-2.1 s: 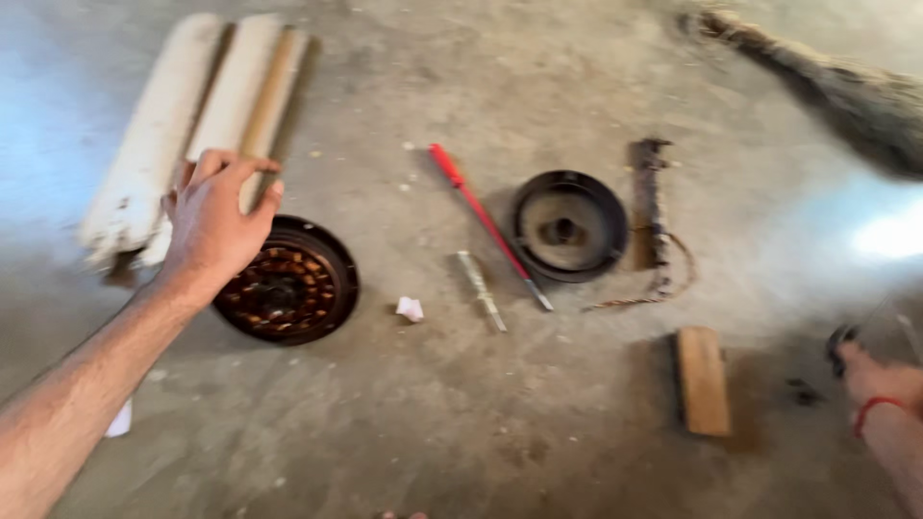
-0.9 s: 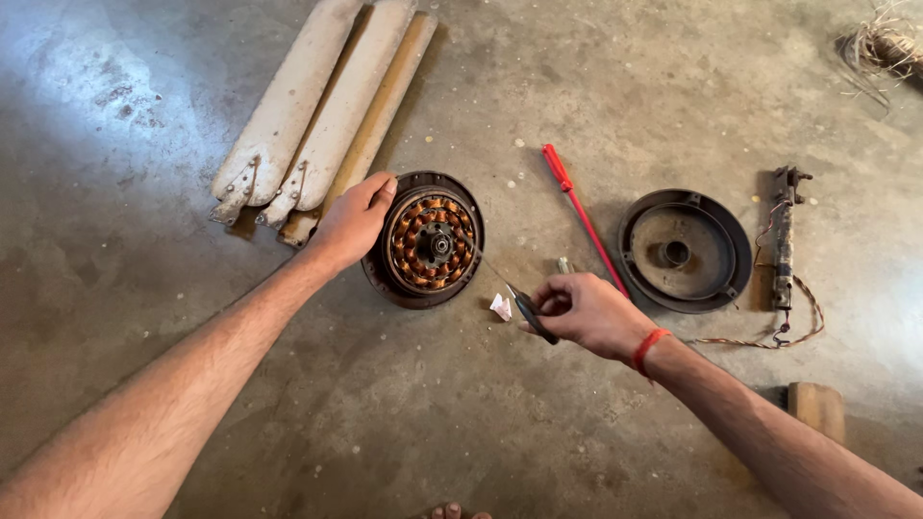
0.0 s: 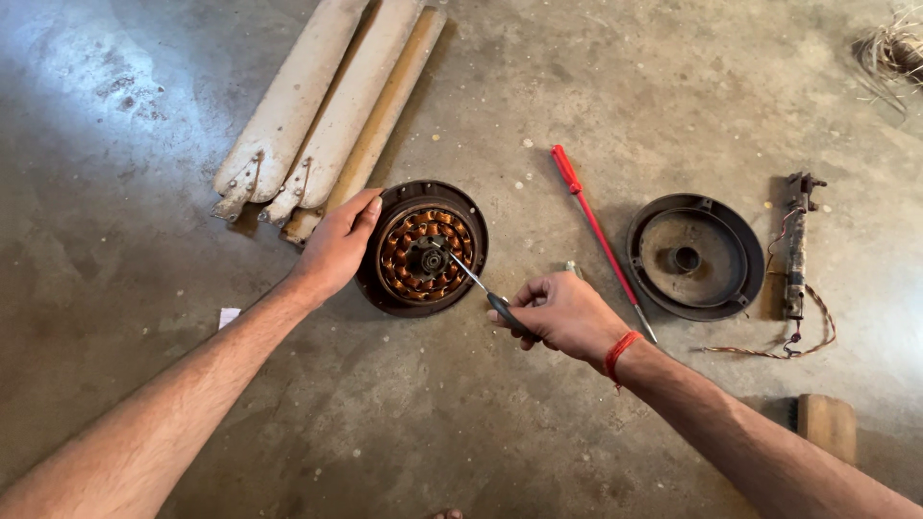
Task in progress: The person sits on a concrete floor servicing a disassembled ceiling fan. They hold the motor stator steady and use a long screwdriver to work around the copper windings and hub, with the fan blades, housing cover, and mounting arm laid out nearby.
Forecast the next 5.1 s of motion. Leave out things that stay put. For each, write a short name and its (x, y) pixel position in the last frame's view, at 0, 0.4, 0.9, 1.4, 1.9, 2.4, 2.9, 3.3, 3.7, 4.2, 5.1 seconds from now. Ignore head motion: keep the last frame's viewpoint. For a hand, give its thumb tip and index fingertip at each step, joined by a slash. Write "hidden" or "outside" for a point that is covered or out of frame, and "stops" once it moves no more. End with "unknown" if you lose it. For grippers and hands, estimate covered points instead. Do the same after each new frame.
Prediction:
fan motor stator with copper windings: (423, 249) (430, 246) (439, 250) (433, 255) (430, 257) (445, 264) (449, 259) (466, 259) stops
black-handled scissors: (495, 298) (490, 285) (490, 282) (474, 280) (493, 288) (509, 294) (531, 301) (545, 294) (543, 290) (544, 286) (535, 281)
left hand: (379, 202)/(387, 195) (387, 204)/(392, 196) (399, 210)/(400, 201) (392, 215)/(398, 208) (385, 212)/(389, 212) (399, 221)/(407, 223) (406, 221)/(414, 219) (425, 219)/(430, 215) (424, 223)/(430, 219) (432, 224)/(439, 222) (433, 223)/(440, 223)
right hand: (494, 316)/(513, 327) (489, 301)/(505, 316) (492, 299)/(516, 309) (484, 299)/(509, 289) (495, 307)/(523, 315) (494, 304)/(526, 329) (526, 323)/(565, 335) (552, 317)/(581, 306) (549, 318)/(576, 297) (549, 314)/(574, 290) (544, 310)/(562, 287)

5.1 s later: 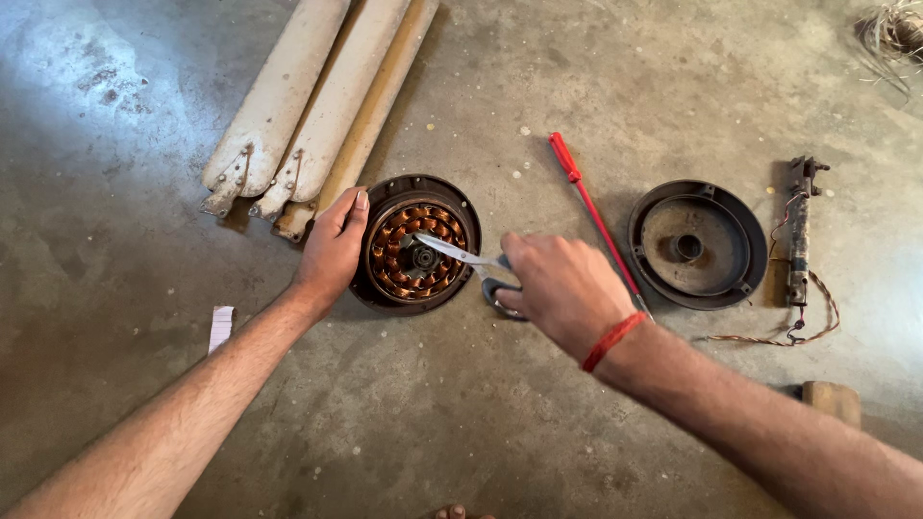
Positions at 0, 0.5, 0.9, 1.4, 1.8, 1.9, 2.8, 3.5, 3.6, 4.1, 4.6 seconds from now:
fan motor stator with copper windings: (415, 244) (416, 247) (425, 245) (421, 242) (434, 241) (451, 241) (384, 231) (384, 231) (384, 231) (384, 231) (792, 316)
black-handled scissors: (483, 264) (474, 229) (480, 226) (516, 245) (541, 311) (559, 324) (757, 380) stops
left hand: (363, 197)/(377, 199) (364, 201)/(382, 208) (377, 196)/(392, 197) (375, 196)/(388, 195) (389, 190)/(402, 198) (407, 188)/(412, 198) (579, 209)/(560, 226) outside outside outside (768, 263)/(722, 256)
right hand: (494, 299)/(516, 271) (507, 226)/(502, 216) (523, 217)/(512, 212) (538, 264)/(557, 256) (567, 334)/(582, 320) (593, 358)/(607, 338) outside outside outside outside outside

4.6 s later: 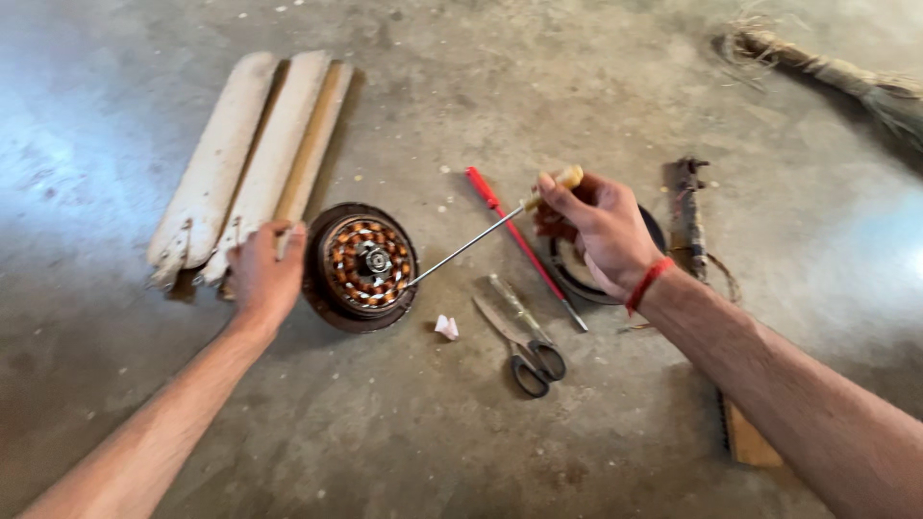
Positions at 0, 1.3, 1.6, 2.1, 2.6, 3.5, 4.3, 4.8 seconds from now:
fan motor stator with copper windings: (361, 267) (335, 244) (330, 242) (322, 241) (325, 241) (327, 240) stops
long yellow-handled screwdriver: (500, 223) (337, 170) (326, 170) (313, 165) (317, 174) (303, 192) (320, 187) (311, 215)
left hand: (303, 229)/(287, 229) (282, 208)/(299, 230) (278, 204)/(292, 229) (270, 201)/(284, 227) (274, 202)/(290, 227) (277, 199)/(299, 217) stops
right hand: (549, 184)/(546, 192) (363, 158)/(367, 149) (355, 156)/(360, 149) (345, 156)/(353, 150) (347, 166)/(356, 157) (337, 207)/(339, 186) (339, 203)/(337, 187) (338, 235)/(338, 210)

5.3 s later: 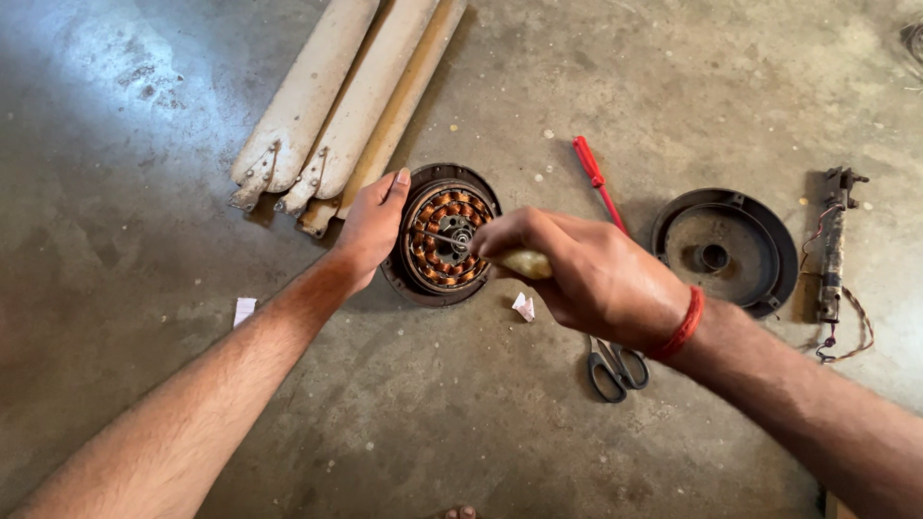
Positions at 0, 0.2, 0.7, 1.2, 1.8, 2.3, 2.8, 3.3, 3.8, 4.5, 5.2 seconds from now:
fan motor stator with copper windings: (444, 235) (434, 237) (440, 287) (433, 243) (463, 275) (428, 384) hidden hidden hidden hidden (361, 253)
long yellow-handled screwdriver: (490, 252) (468, 229) (279, 235) (481, 275) (525, 200) (452, 429) hidden hidden hidden hidden outside
left hand: (404, 173)/(424, 194) (405, 172)/(422, 195) (401, 214)/(404, 206) (402, 180)/(421, 196) (412, 201)/(418, 212) (380, 263)/(388, 255) unknown
right hand: (503, 273)/(492, 241) (461, 243)/(456, 219) (339, 233)/(299, 220) (483, 280)/(455, 263) (495, 249)/(514, 223) (394, 502)/(456, 441) unknown

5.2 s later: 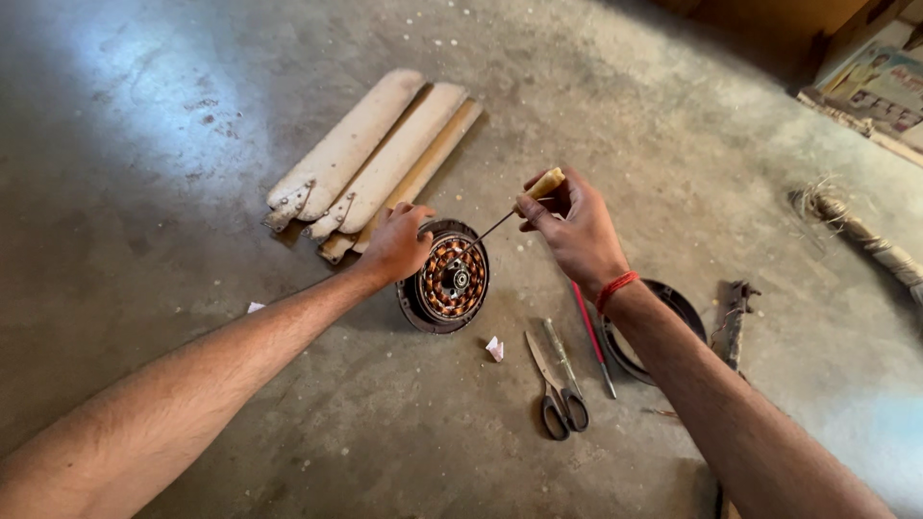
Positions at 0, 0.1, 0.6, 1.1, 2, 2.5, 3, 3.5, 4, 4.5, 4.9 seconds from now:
fan motor stator with copper windings: (446, 277) (445, 272) (440, 235) (421, 265) (427, 305) (424, 310) (421, 303) (430, 279) (431, 265) (429, 302) (434, 281)
long yellow-handled screwdriver: (511, 213) (505, 210) (471, 143) (409, 154) (298, 218) (277, 232) (289, 196) (382, 207) (384, 198) (352, 212) (326, 224)
left hand: (427, 236)/(429, 215) (424, 236)/(422, 218) (422, 191)/(423, 186) (405, 205)/(407, 210) (419, 234)/(424, 219) (378, 253)/(376, 242) (392, 231)/(389, 220) (413, 216)/(413, 216) (395, 213)/(400, 209) (359, 257)/(325, 241) (371, 247)/(361, 224)
right hand: (520, 199)/(527, 194) (513, 197)/(522, 189) (478, 141)/(483, 123) (411, 154)/(422, 132) (314, 241)/(255, 193) (286, 251)/(222, 213) (304, 214)/(209, 150) (399, 225)/(360, 166) (399, 222)/(364, 162) (336, 257)/(247, 245) (336, 236)/(278, 212)

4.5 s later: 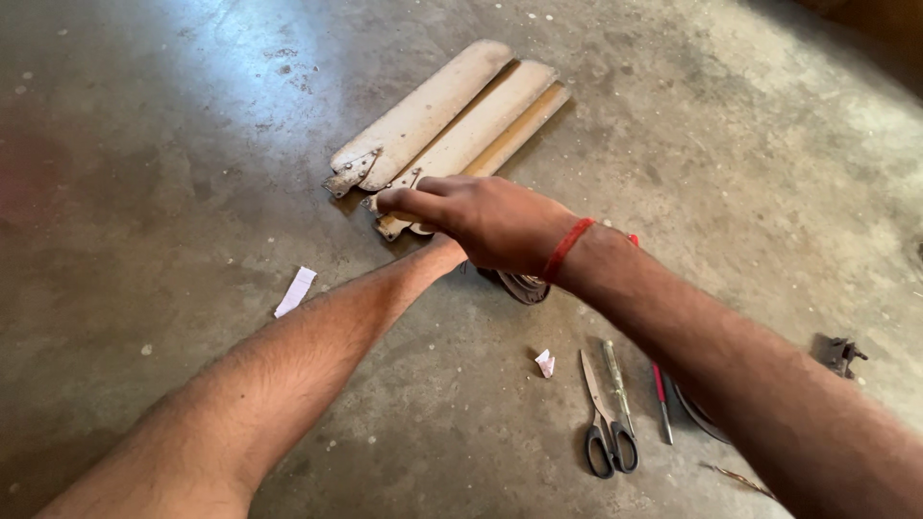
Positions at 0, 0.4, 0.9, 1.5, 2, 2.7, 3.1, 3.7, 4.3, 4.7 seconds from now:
fan motor stator with copper windings: (521, 283) (521, 264) (515, 272) (516, 248) stops
long yellow-handled screwdriver: (487, 184) (461, 190) (532, 179) (610, 167) (621, 230) (618, 238) (617, 240) (621, 235) (603, 260) (515, 309)
left hand: (464, 228)/(435, 208) (467, 220)/(459, 197) (475, 234)/(446, 218) (490, 197)/(488, 190) stops
right hand: (457, 224)/(386, 199) (466, 204)/(422, 172) (471, 219)/(415, 205) (650, 150)/(674, 105) (683, 211)/(681, 216) (676, 215)/(679, 221) (677, 216)/(678, 223) (678, 210)/(681, 215) (633, 253)/(652, 245) (507, 369)/(502, 349)

